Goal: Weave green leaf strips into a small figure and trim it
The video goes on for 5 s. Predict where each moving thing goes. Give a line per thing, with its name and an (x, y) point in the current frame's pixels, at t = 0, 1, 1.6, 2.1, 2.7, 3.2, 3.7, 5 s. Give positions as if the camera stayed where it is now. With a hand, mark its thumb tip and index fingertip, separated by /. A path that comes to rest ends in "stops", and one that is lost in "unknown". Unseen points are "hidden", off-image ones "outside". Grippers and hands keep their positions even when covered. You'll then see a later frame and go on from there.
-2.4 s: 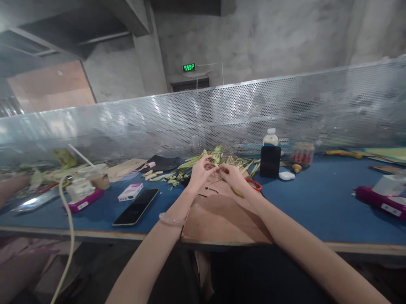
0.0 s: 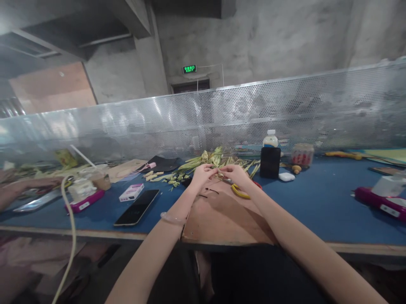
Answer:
left hand: (219, 170)/(216, 167) (219, 170)/(214, 165) (219, 171)/(214, 164) (218, 169)/(214, 163) (218, 171)/(219, 168) (217, 174)/(220, 172) (216, 175)/(219, 171) (217, 178)/(220, 175)

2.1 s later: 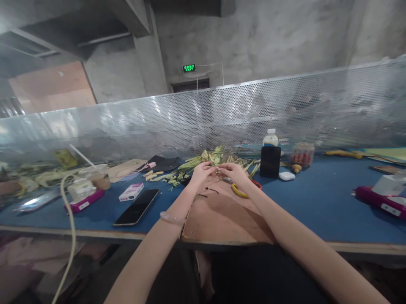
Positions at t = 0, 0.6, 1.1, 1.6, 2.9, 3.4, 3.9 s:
left hand: (218, 168)/(214, 162) (218, 170)/(219, 168) (217, 173)/(219, 172) stops
right hand: (218, 170)/(217, 168) (217, 175)/(213, 170) (218, 174)/(216, 170) (217, 174)/(216, 171) (220, 179)/(219, 177) (221, 177)/(215, 173) (218, 172)/(215, 173)

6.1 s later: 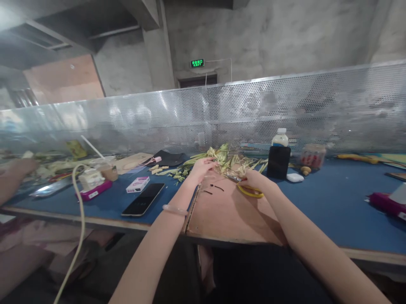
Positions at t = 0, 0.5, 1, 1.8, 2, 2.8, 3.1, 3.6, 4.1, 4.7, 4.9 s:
small woven green leaf figure: (214, 164) (208, 153) (208, 154) (216, 161) (217, 161) (220, 165) stops
scissors with red and yellow handles: (244, 184) (241, 173) (243, 176) (248, 180) (249, 180) (248, 183) (248, 183) (248, 184) stops
left hand: (219, 164)/(217, 159) (209, 155)/(207, 149) (210, 158)/(208, 151) (218, 163)/(217, 156) (219, 164)/(218, 157) (225, 170)/(223, 161) (225, 170)/(223, 161) (227, 172)/(225, 164) stops
right hand: (241, 183)/(243, 182) (239, 172)/(244, 165) (240, 177)/(247, 179) (246, 185)/(247, 187) (247, 185)/(247, 188) (247, 189)/(249, 191) (246, 188)/(250, 191) (245, 190)/(249, 191) stops

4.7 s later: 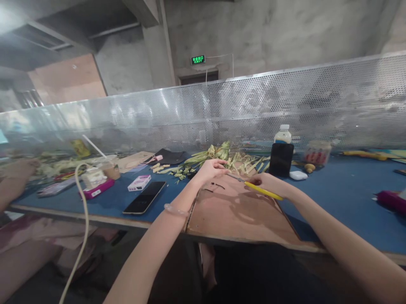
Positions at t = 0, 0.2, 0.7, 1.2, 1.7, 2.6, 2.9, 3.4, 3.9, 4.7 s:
left hand: (229, 172)/(227, 164) (228, 169)/(226, 161) (227, 167)/(225, 159) (226, 167)/(223, 158) (228, 169)/(226, 160) (224, 163)/(226, 158) (225, 164)/(227, 158) (227, 164)/(229, 163) (229, 164)/(227, 161) (232, 164)/(228, 161)
right hand: (247, 188)/(248, 190) (248, 187)/(248, 188) (249, 177)/(255, 184) (225, 166)/(225, 169) (228, 168)/(230, 169) (239, 158)/(237, 157) (239, 157)/(236, 155) (240, 156)/(236, 154) (237, 160)/(235, 158) (237, 161)/(236, 159)

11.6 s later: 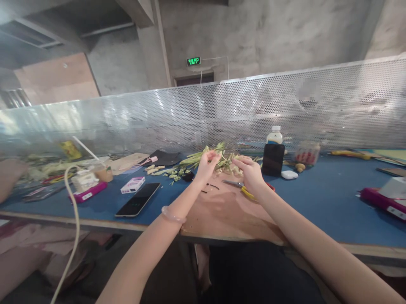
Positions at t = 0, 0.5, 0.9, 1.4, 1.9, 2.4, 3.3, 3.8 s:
small woven green leaf figure: (225, 161) (226, 167) (226, 166) (224, 165) (225, 165) (225, 165) (188, 146) (168, 153)
left hand: (220, 156)/(218, 153) (229, 170)/(231, 170) (230, 169)/(231, 169) (228, 169)/(227, 167) (229, 167)/(227, 168) (226, 166)/(227, 167) (188, 147)/(187, 146) (167, 151)/(169, 150)

